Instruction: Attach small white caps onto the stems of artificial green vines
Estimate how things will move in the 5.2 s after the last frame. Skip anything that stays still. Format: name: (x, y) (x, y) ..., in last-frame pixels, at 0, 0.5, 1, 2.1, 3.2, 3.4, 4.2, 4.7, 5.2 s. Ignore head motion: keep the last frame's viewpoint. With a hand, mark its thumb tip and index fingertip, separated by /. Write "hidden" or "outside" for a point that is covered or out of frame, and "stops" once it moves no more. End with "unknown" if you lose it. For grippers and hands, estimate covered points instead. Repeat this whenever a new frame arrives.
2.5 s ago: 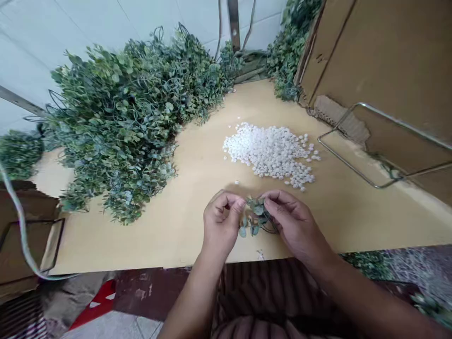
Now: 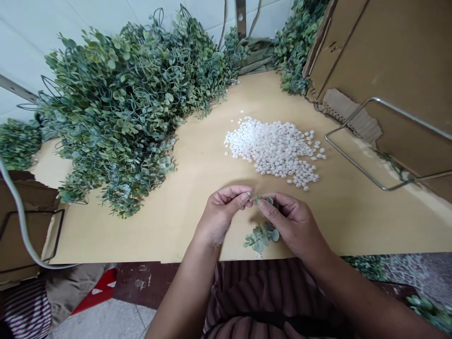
green artificial vine sprig: (263, 226) (259, 218) (259, 218) (259, 223) (264, 223) (260, 219) (262, 215) (264, 211) (260, 218)
small white cap: hidden (251, 199) (251, 198) (256, 207) (254, 203) (255, 203) (255, 203) (254, 194) (245, 200)
small white cap: hidden hidden hidden hidden hidden hidden (240, 169) (244, 178) (247, 189)
left hand: (255, 197)/(250, 193) (260, 203)/(251, 198) (260, 203)/(253, 198) (267, 212)/(256, 208) (237, 182)/(240, 181) (239, 170)/(241, 160) (237, 173)/(243, 168) (252, 184)/(253, 187) (250, 189)/(252, 183)
right hand: (258, 203)/(256, 212) (259, 203)/(264, 215) (260, 204)/(265, 215) (261, 209)/(262, 220) (266, 219)/(255, 217) (255, 222)/(250, 219) (265, 208)/(258, 219) (261, 198)/(253, 201) (262, 197)/(260, 213)

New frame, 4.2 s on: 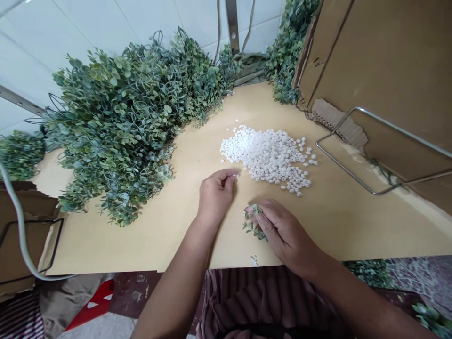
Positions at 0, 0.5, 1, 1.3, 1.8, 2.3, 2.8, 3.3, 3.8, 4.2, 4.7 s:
green artificial vine sprig: (256, 221) (258, 217) (254, 225) (252, 227) (254, 229) (255, 230) stops
small white cap: (249, 209) (248, 201) (240, 207) hidden hidden hidden hidden hidden hidden hidden hidden
small white cap: (236, 176) (239, 185) (242, 196) (244, 204) (246, 207) (247, 210) (246, 210) (246, 209) (247, 211) (248, 211) (253, 209)
left hand: (233, 179)/(239, 175) (247, 190)/(248, 193) (244, 195)/(246, 190) (250, 206)/(247, 200) (256, 212)/(247, 207) (259, 217)/(247, 211) (258, 218)/(248, 210) (258, 217)/(246, 211) (263, 218)/(247, 214) (255, 212)/(249, 209) (252, 206)/(247, 205)
right hand: (258, 214)/(252, 225) (255, 204)/(248, 207) (255, 204)/(255, 219) (254, 210)/(268, 230) (256, 210)/(273, 229) (257, 213)/(273, 232) (256, 214)/(268, 234) (257, 214)/(271, 233) (256, 214)/(265, 234) (258, 214)/(264, 233) (258, 212)/(258, 229)

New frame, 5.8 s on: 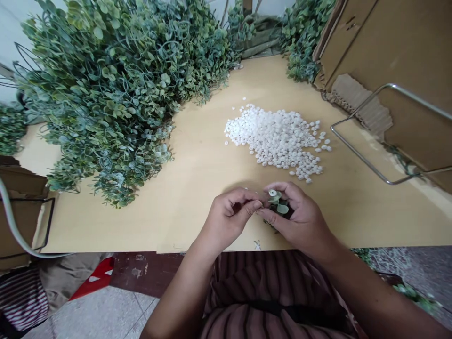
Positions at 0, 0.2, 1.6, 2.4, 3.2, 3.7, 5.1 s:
left hand: (262, 204)/(267, 205) (261, 203)/(264, 206) (245, 191)/(251, 193) (265, 201)/(263, 197) (266, 201)/(266, 199) (264, 202)/(267, 199) (262, 202)/(270, 199)
right hand: (259, 207)/(264, 194) (259, 207)/(266, 197) (269, 200)/(274, 216) (270, 206)/(284, 221) (272, 206)/(288, 220) (272, 206)/(287, 221) (273, 206)/(282, 219)

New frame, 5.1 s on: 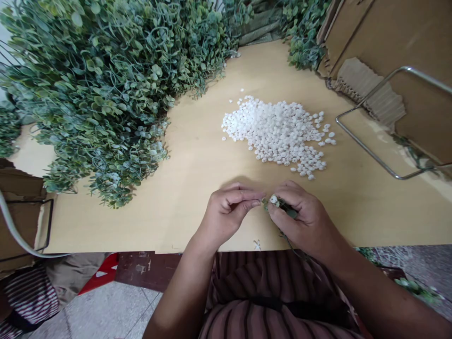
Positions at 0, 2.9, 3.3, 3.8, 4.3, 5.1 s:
green vine with long bent stem: hidden (102, 126) (36, 80) (218, 169) (261, 170) (263, 189)
leafy green vine strand: hidden hidden hidden (144, 163) (186, 146) (234, 137)
left hand: (262, 201)/(269, 198) (78, 111)/(78, 110) outside (209, 177)/(210, 159) (161, 163)/(168, 147) (218, 148)/(226, 123)
right hand: (272, 205)/(283, 219) (312, 234)/(301, 224) (303, 211)/(294, 212) (215, 173)/(206, 165) (274, 163)/(278, 160) (290, 198)/(287, 184)

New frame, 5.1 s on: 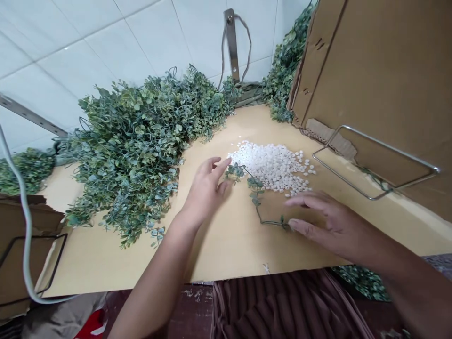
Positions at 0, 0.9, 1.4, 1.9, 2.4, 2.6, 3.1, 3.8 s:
green vine with long bent stem: (264, 213) (288, 213) (287, 225) (275, 224) (277, 233) (274, 233) (273, 228) (277, 226)
leafy green vine strand: (237, 171) (184, 167) (188, 183) stops
small white cap: hidden hidden hidden hidden (240, 202) (243, 206) (254, 210) (255, 210)
left hand: (225, 181)/(231, 162) (171, 159)/(172, 155) (241, 185)/(246, 181) (246, 184)/(247, 184) (249, 202)/(241, 198) (254, 208)/(244, 206) (259, 212)/(257, 208) (264, 214)/(256, 210)
right hand: (286, 219)/(283, 208) (280, 203)/(287, 209) (281, 216)/(289, 225) (264, 211)/(265, 210) (265, 212)/(261, 214) (265, 218)/(257, 213) (267, 215)/(261, 216) (267, 214)/(265, 214)

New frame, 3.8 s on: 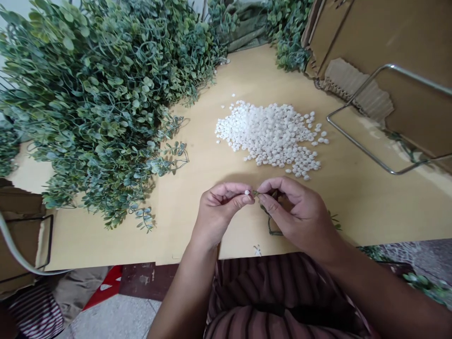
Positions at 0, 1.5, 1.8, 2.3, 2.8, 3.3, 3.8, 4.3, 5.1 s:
green vine with long bent stem: (273, 211) (269, 213) (268, 213) (269, 213) (269, 213) (269, 213) (269, 214) (264, 217) (265, 217)
right hand: (262, 195)/(259, 195) (259, 197)/(259, 198) (259, 198)/(259, 198) (260, 199)/(259, 199) (260, 197)/(261, 199) (260, 198)/(262, 198) (263, 199)/(264, 199) (260, 203)/(257, 202) (261, 202)/(262, 208)

